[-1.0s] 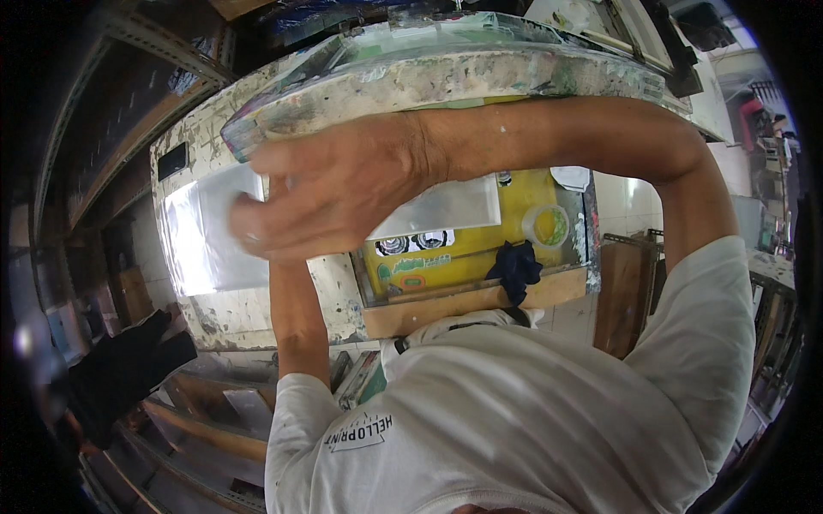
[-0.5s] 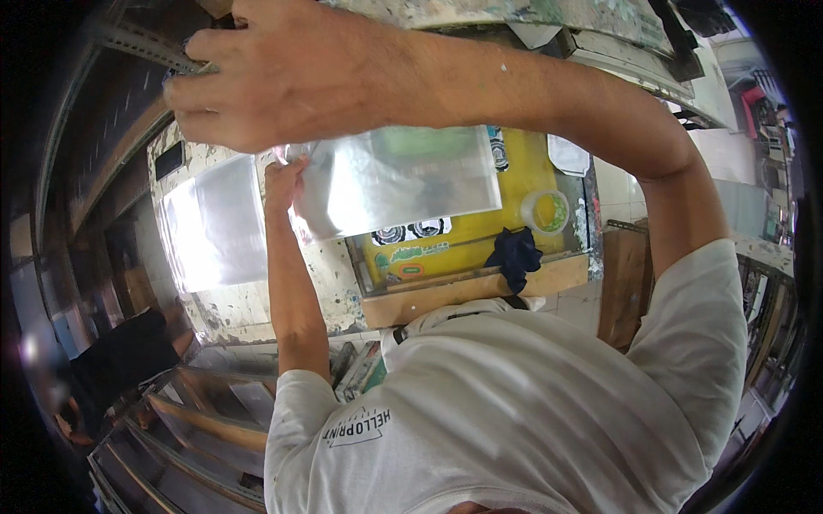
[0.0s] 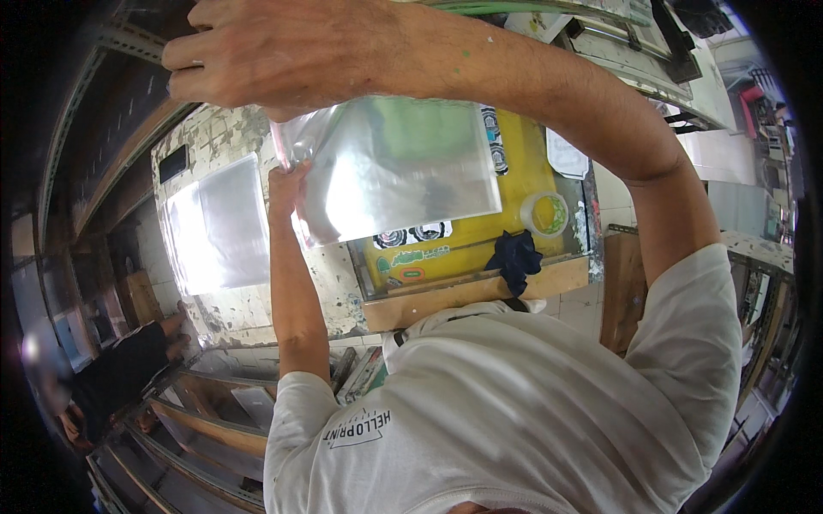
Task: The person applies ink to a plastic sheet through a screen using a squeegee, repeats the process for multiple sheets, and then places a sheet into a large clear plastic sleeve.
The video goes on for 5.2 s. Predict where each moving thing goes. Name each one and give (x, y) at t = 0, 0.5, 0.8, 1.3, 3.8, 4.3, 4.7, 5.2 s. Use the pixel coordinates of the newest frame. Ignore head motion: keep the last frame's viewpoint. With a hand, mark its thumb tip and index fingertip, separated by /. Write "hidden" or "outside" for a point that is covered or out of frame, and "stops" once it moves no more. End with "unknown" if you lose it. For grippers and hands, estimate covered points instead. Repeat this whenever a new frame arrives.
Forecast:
ink-stained screen printing frame: (495, 6) (488, 11) (486, 7) outside (458, 39) stops
left hand: (308, 160)/(304, 174) (310, 162)/(304, 159) (306, 160)/(290, 160) (366, 84)/(343, 62) (303, 174)/(268, 168) (305, 174)/(276, 165) (342, 146)/(287, 124) (347, 157)/(299, 123)
right hand: (202, 127)/(200, 85) (207, 100)/(212, 79) (213, 92)/(219, 70) (222, 97)/(194, 81) (236, 120)/(191, 108) (237, 115)/(192, 102) (235, 113)/(195, 103) (227, 121)/(185, 105)

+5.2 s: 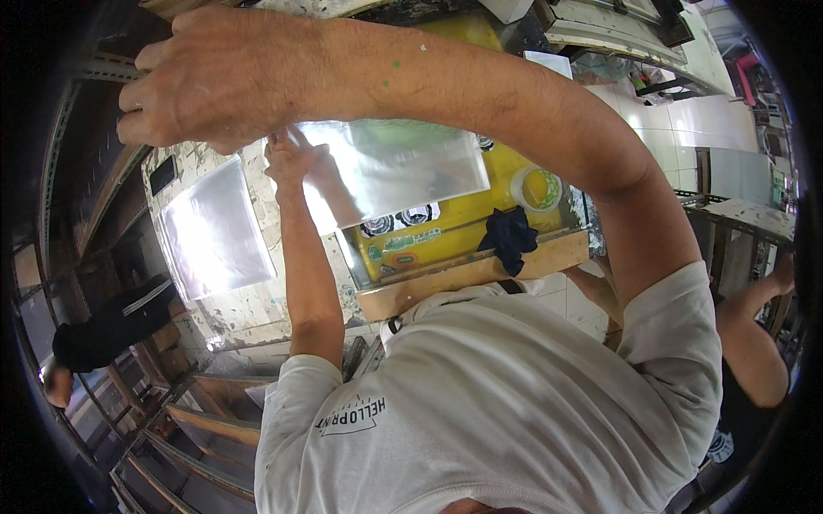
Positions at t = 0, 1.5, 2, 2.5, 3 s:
ink-stained screen printing frame: (411, 8) hidden hidden hidden outside
left hand: (329, 148)/(278, 120) (482, 113)/(466, 70) (372, 73)/(348, 50) (288, 158)/(261, 166) (266, 168)/(244, 167)
right hand: (187, 134)/(145, 128) (175, 128)/(133, 125) (183, 127)/(133, 125) (187, 105)/(165, 98) (203, 114)/(161, 110)

